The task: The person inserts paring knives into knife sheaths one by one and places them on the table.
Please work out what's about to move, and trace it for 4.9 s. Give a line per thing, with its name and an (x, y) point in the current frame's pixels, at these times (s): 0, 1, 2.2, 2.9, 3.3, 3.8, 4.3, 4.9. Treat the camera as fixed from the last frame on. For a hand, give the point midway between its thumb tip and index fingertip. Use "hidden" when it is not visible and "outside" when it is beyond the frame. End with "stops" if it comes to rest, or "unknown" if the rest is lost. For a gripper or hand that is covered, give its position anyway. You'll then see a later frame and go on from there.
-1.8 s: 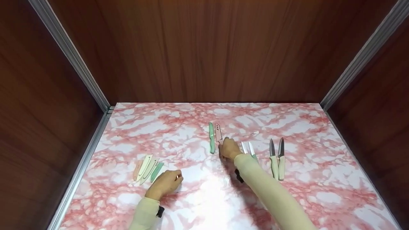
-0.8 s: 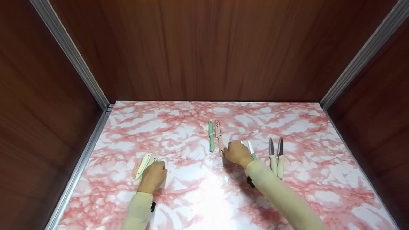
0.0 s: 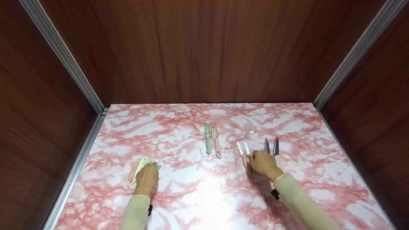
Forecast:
green knife sheath: (158, 168) (160, 171) (181, 169) (187, 171) (191, 170) (198, 168) (203, 167) (205, 168)
green-handled paring knife: (249, 154) (250, 155) (250, 155) (249, 154) (248, 151) (239, 158) (234, 163) (230, 166)
left hand: (159, 168) (162, 170) (186, 167) (191, 169) (195, 168) (201, 167) (206, 167) (207, 167)
right hand: (254, 156) (258, 159) (256, 161) (257, 157) (255, 154) (248, 159) (242, 164) (238, 166)

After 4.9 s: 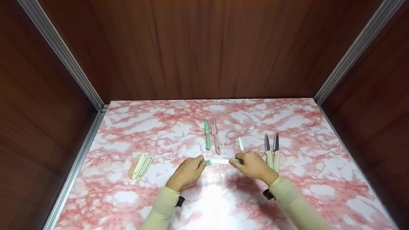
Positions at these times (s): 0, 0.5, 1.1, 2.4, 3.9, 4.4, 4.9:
green knife sheath: (203, 164) (204, 166) (204, 167) (206, 167) (209, 168) stops
green-handled paring knife: (229, 162) (229, 164) (227, 166) (226, 166) (224, 167) stops
left hand: (206, 163) (209, 165) (210, 165) (212, 166) (214, 166) stops
right hand: (238, 161) (238, 164) (235, 166) (233, 166) (231, 167) stops

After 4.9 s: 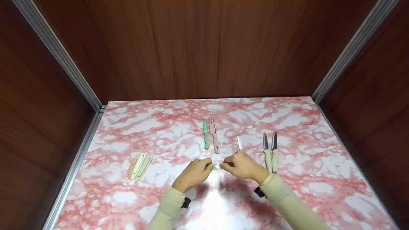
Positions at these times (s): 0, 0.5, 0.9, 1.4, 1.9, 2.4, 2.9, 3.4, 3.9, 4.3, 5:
green knife sheath: (209, 167) (210, 167) (210, 167) (209, 167) (212, 162) (223, 142) (225, 135) (222, 131) stops
green-handled paring knife: (220, 166) (219, 166) (219, 166) (218, 166) (225, 161) (232, 146) (232, 140) (228, 137) (223, 138) stops
left hand: (214, 165) (215, 165) (215, 165) (214, 166) (199, 164) (178, 167) (176, 171) (174, 172) (174, 173) (171, 171) (156, 164)
right hand: (229, 165) (227, 165) (227, 166) (227, 166) (233, 160) (240, 149) (238, 141) (233, 138) (228, 143) (227, 140) (233, 148)

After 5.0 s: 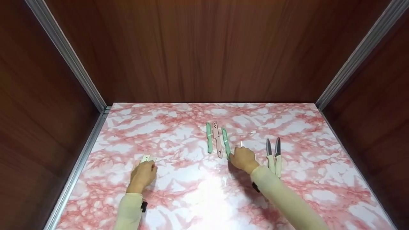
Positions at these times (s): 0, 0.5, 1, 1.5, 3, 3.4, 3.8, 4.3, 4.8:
peach pink knife sheath: hidden hidden (132, 171) (133, 168) (160, 159) (169, 162) (172, 162) (180, 163) (190, 161)
pink-handled paring knife: (243, 149) (243, 149) (245, 155) (245, 155) (244, 154) (243, 154) (243, 155) (243, 152) (237, 155)
left hand: (159, 167) (146, 162) (139, 161) (138, 163) (167, 157) (175, 159) (179, 160) (187, 161) (197, 160)
right hand: (237, 153) (243, 160) (250, 162) (252, 163) (251, 160) (251, 159) (251, 159) (252, 156) (245, 157)

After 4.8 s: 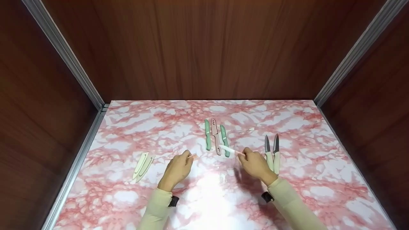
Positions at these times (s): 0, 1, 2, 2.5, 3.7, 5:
peach pink knife sheath: (189, 158) (200, 163) (203, 166) (204, 167) (206, 167) (208, 167)
pink-handled paring knife: (235, 152) (228, 161) (229, 165) (227, 167) stops
left hand: (195, 158) (205, 162) (210, 165) (211, 167) (214, 166) (215, 166)
right hand: (244, 154) (236, 162) (239, 164) (237, 167) (236, 166) (234, 166)

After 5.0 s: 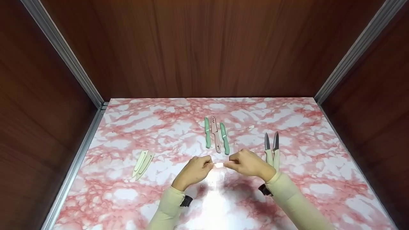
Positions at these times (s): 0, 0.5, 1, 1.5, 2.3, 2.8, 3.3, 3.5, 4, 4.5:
peach pink knife sheath: (208, 165) (209, 166) (209, 165) (209, 165) (210, 164) (210, 165) (214, 161) (216, 155) (227, 138) (235, 132)
pink-handled paring knife: (224, 165) (222, 166) (221, 165) (220, 165) (220, 164) (219, 165) (225, 161) (228, 155) (236, 142) (242, 137)
left hand: (215, 164) (216, 165) (216, 164) (216, 164) (216, 163) (217, 164) (208, 162) (202, 160) (187, 162) (184, 167)
right hand: (233, 164) (232, 165) (231, 164) (230, 164) (230, 164) (229, 164) (234, 160) (237, 155) (244, 145) (248, 138)

